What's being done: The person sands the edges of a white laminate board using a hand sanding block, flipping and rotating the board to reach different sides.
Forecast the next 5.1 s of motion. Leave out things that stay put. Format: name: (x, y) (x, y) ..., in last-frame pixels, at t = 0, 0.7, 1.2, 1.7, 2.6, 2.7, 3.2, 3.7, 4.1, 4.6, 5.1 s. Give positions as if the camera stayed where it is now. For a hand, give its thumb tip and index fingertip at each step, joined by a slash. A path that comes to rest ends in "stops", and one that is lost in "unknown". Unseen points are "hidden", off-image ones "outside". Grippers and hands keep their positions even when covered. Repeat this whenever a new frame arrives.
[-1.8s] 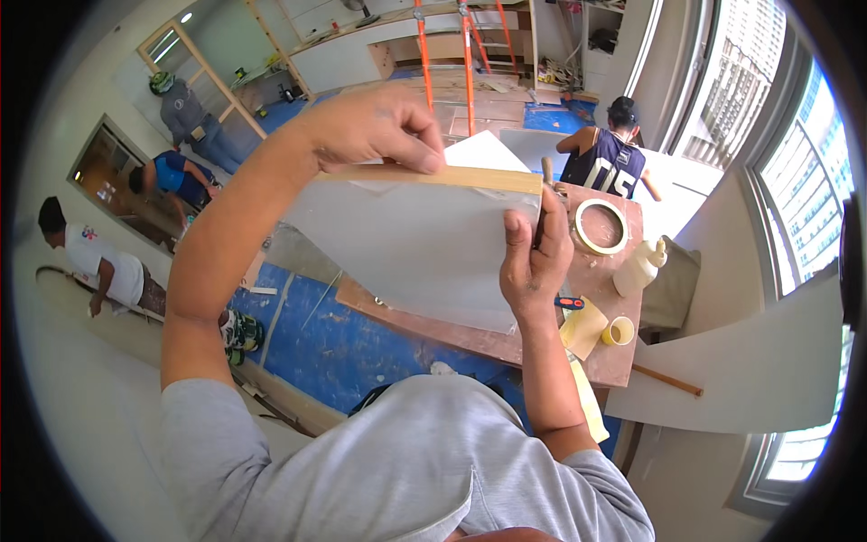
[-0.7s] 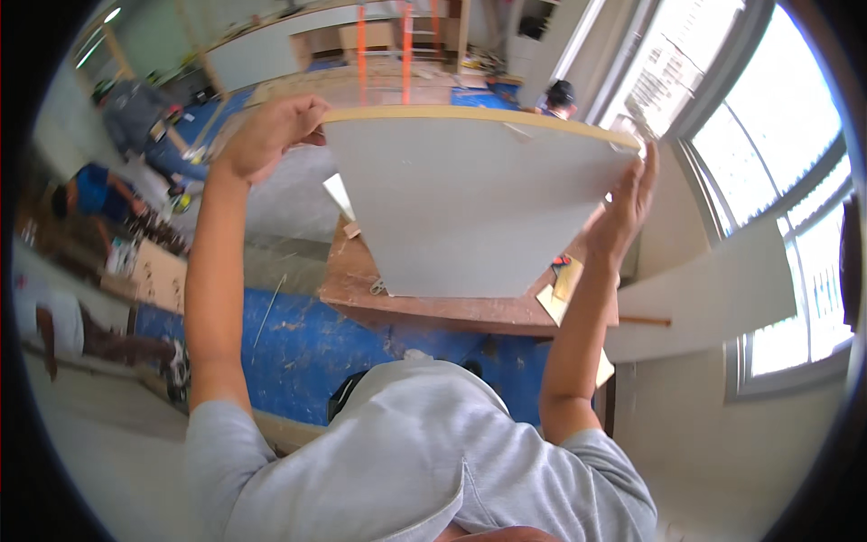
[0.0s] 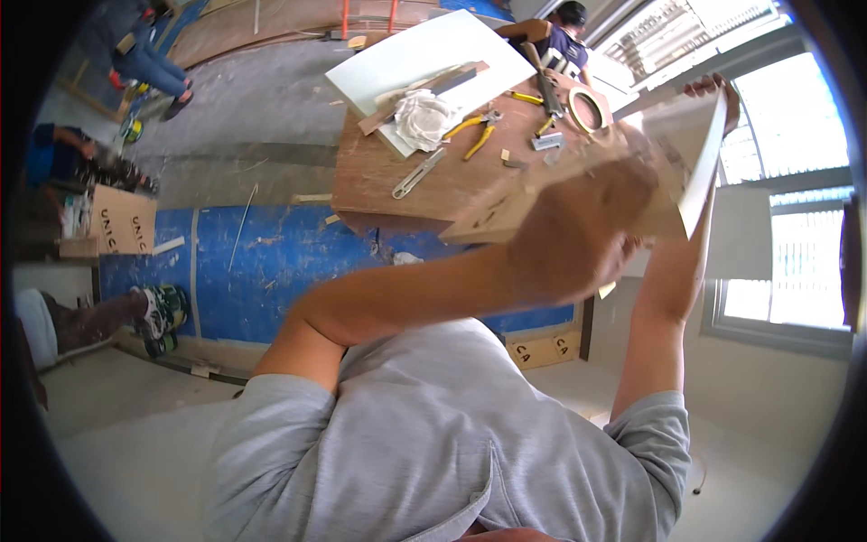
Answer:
white laminate board with tan printed backing: (596, 176) (611, 192) (613, 174) (620, 182) (598, 148) (598, 145) (598, 145) (625, 134) (610, 162) (609, 179) (617, 161)
long wooden sanding block with black sandpaper: (431, 91) (431, 91) (450, 92) (445, 22) outside outside outside (422, 71) (478, 91) (547, 107) (615, 66)
crumpled white rag: (424, 119) (424, 119) (424, 119) (438, 87) (500, 31) (535, 48) (600, 106) (454, 170) stops
left hand: (635, 239)/(651, 175) (424, 73)/(414, 72) (436, 103)/(429, 86) (455, 19)/(450, 19) outside outside outside (420, 34)/(440, 48) (484, 39)/(500, 44) (567, 69)/(577, 52) (657, 39)/(662, 19)
right hand: (713, 88)/(703, 79) (712, 90)/(696, 78) (706, 103)/(700, 94) (706, 122)/(706, 110) (677, 67)/(675, 26) (639, 60)/outside (625, 84)/(632, 65) (674, 48)/(685, 24) (690, 63)/(696, 62) (691, 77)/(699, 73) (693, 69)/(692, 59)

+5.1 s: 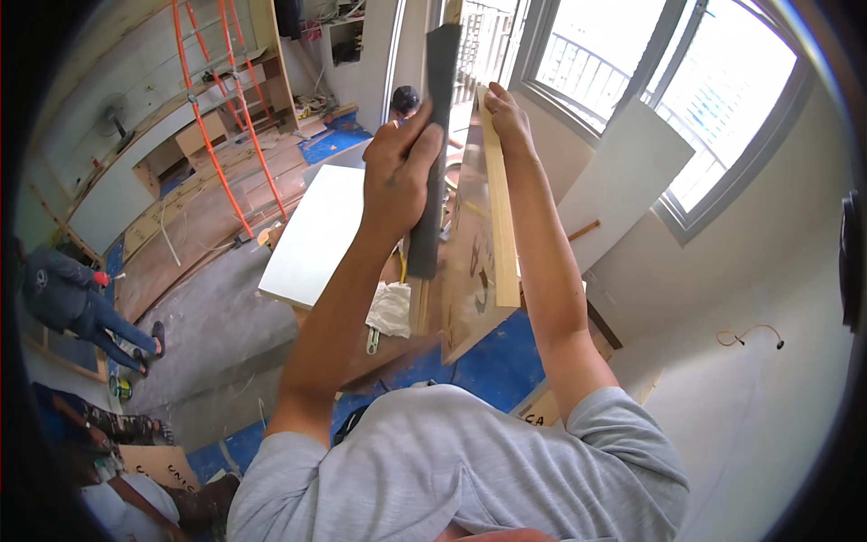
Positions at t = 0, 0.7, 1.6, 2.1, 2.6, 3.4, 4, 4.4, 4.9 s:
white laminate board with tan printed backing: (481, 230) (480, 229) (480, 230) (481, 220) (497, 224) (507, 233) (514, 255) (508, 241) (501, 238)
long wooden sanding block with black sandpaper: (435, 156) (456, 137) (437, 142) (456, 117) (464, 102) (486, 167) (496, 146) (465, 148) (470, 162)
left hand: (430, 130)/(427, 102) (457, 112)/(452, 88) (443, 120)/(440, 104) (458, 92)/(454, 76) (470, 75)/(467, 65) (486, 155)/(484, 134) (498, 122)/(497, 95) (463, 143)/(464, 112) (469, 161)/(471, 131)
right hand: (489, 94)/(487, 83) (484, 96)/(478, 89) (487, 99)/(490, 89) (481, 104)/(486, 89) (505, 105)/(499, 92) (522, 107)/(517, 94) (525, 115)/(517, 104) (526, 109)/(519, 96) (513, 106)/(512, 95)

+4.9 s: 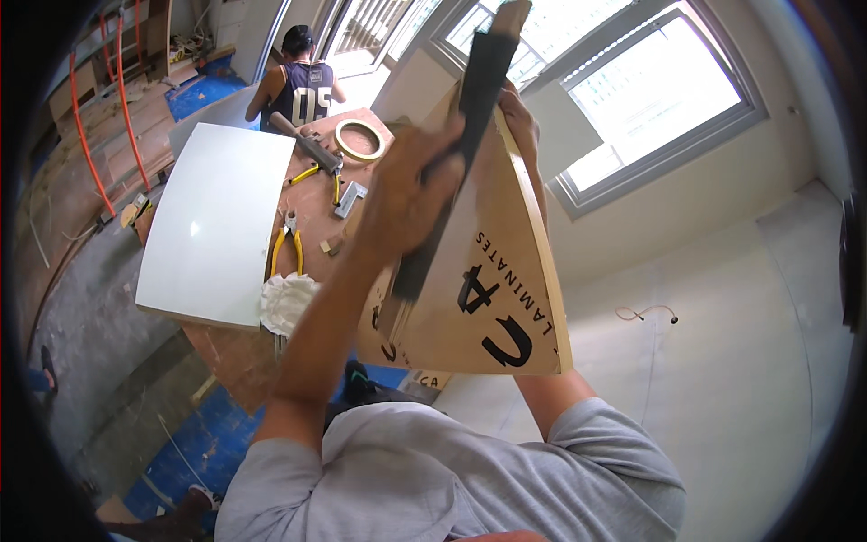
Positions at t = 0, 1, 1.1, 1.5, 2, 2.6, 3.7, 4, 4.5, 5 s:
white laminate board with tan printed backing: (474, 257) (469, 257) (464, 250) (463, 251) (473, 255) (482, 277) (480, 273) (448, 232) (486, 327) (469, 236)
long wooden sanding block with black sandpaper: (454, 165) (443, 162) (423, 122) (434, 147) (462, 164) (478, 196) (497, 256) (473, 295) (540, 280) (515, 313)
left hand: (455, 165)/(460, 124) (442, 164)/(443, 127) (427, 111)/(421, 78) (436, 119)/(435, 87) (465, 162)/(470, 119) (487, 187)/(485, 138) (477, 285)/(498, 230) (441, 333)/(452, 287) (537, 293)/(556, 228) (490, 352)/(517, 288)
right hand: (488, 92)/(483, 76) (478, 86)/(468, 75) (484, 81)/(470, 67) (488, 84)/(476, 68) (487, 91)/(478, 80) (510, 149)/(489, 130) (492, 158)/(482, 141) (503, 155)/(499, 138) (547, 266)/(526, 211) (529, 280)/(509, 219)

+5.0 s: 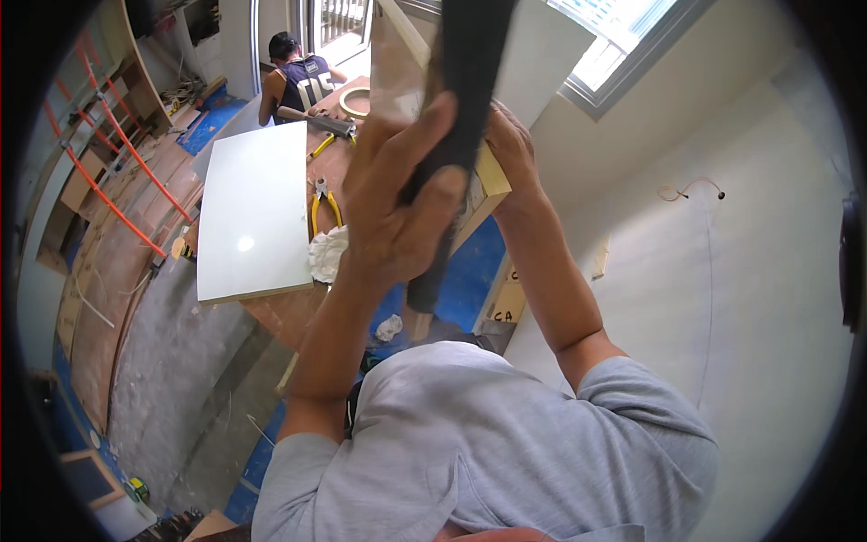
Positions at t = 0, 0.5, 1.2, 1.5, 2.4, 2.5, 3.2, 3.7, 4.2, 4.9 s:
white laminate board with tan printed backing: (413, 95) (439, 96) (437, 123) (433, 113) (432, 124) (443, 134) (478, 167) (435, 132) (444, 124) (441, 114)
long wooden sanding block with black sandpaper: (458, 129) (500, 134) (469, 175) (519, 129) (510, 130) (472, 166) (441, 133) (514, 116) (510, 122) (486, 96)
left hand: (454, 174)/(447, 105) (492, 177)/(496, 107) (447, 236)/(449, 186) (496, 201)/(502, 139) (493, 215)/(500, 162) (453, 218)/(454, 169) (442, 153)/(431, 105) (525, 149)/(520, 98) (505, 179)/(506, 131) (493, 126)/(494, 76)
right hand: (479, 112)/(446, 74) (520, 109)/(472, 80) (494, 98)/(464, 81) (481, 102)/(466, 72) (506, 98)/(486, 76) (521, 105)/(495, 86) (550, 104)/(513, 72) (548, 118)/(522, 103) (548, 112)/(520, 88) (527, 105)/(491, 78)

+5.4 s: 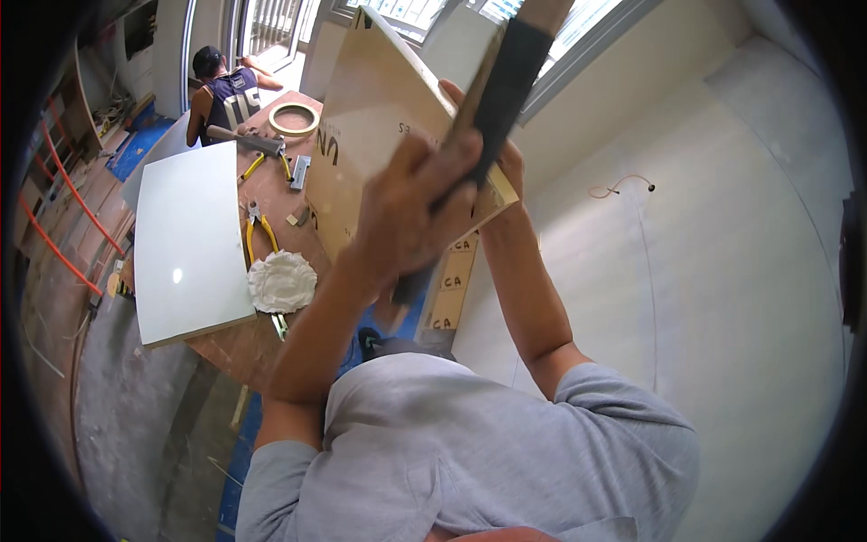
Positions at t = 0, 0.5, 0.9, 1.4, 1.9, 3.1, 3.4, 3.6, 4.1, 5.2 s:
white laminate board with tan printed backing: (393, 129) (379, 126) (388, 154) (410, 166) (398, 180) (370, 158) (391, 158) (392, 159) (357, 174) (384, 158)
long wooden sanding block with black sandpaper: (477, 135) (481, 122) (553, 179) (381, 118) (349, 76) (301, 59) (308, 71) (319, 75) (280, 50) (290, 94)
left hand: (464, 191)/(475, 140) (480, 153)/(489, 99) (484, 266)/(513, 231) (390, 118)/(380, 72) (363, 54)/(351, 26) (307, 36)/(296, 21) (312, 52)/(302, 35) (325, 59)/(312, 37) (286, 24)/(277, 9) (289, 69)/(282, 59)
right hand: (472, 122)/(449, 97) (486, 121)/(453, 89) (475, 120)/(438, 90) (464, 114)/(434, 88) (471, 120)/(438, 88) (401, 62)/(380, 48) (384, 28)/(377, 17) (361, 19)/(349, 25) (314, 12)/(298, 11) (373, 5)/(360, 10)

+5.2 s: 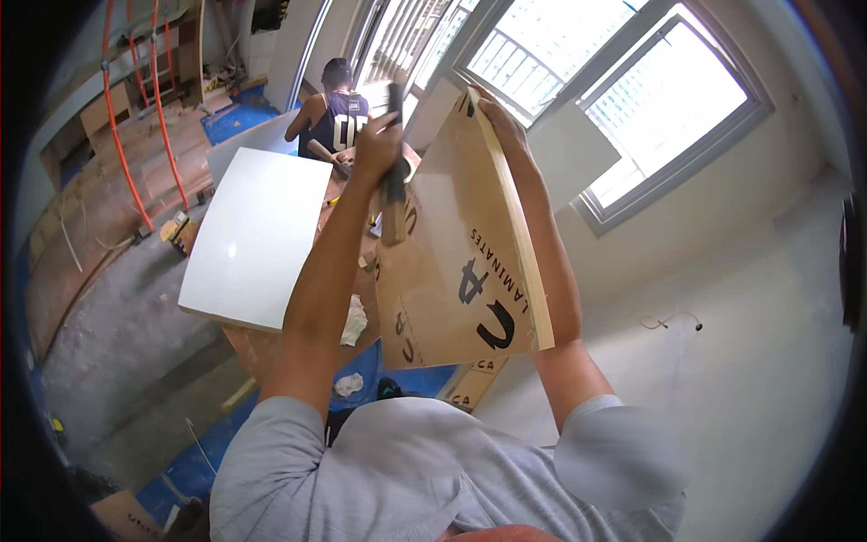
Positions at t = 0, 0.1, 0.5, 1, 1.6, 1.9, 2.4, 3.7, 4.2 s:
white laminate board with tan printed backing: (461, 251) (449, 245) (509, 256) (518, 275) (494, 287) (491, 291) (529, 286) (507, 271) (506, 265)
long wooden sanding block with black sandpaper: (393, 156) (335, 191) (267, 307) (270, 304) stops
left hand: (398, 130)/(394, 116) (338, 172)/(332, 159) (270, 306)/(248, 285) (275, 294)/(249, 272) (371, 337)/(358, 319) (371, 337)/(360, 322) (456, 301)/(454, 281) (571, 311)/(586, 277) (580, 368)/(600, 340)
right hand: (490, 103)/(476, 100) (485, 105)/(469, 105) (566, 230)/(545, 208) (581, 250)/(560, 244) (573, 259)/(557, 251) (571, 260)/(555, 253) (588, 245)/(554, 236) (599, 223)/(552, 210) (601, 222)/(554, 209)

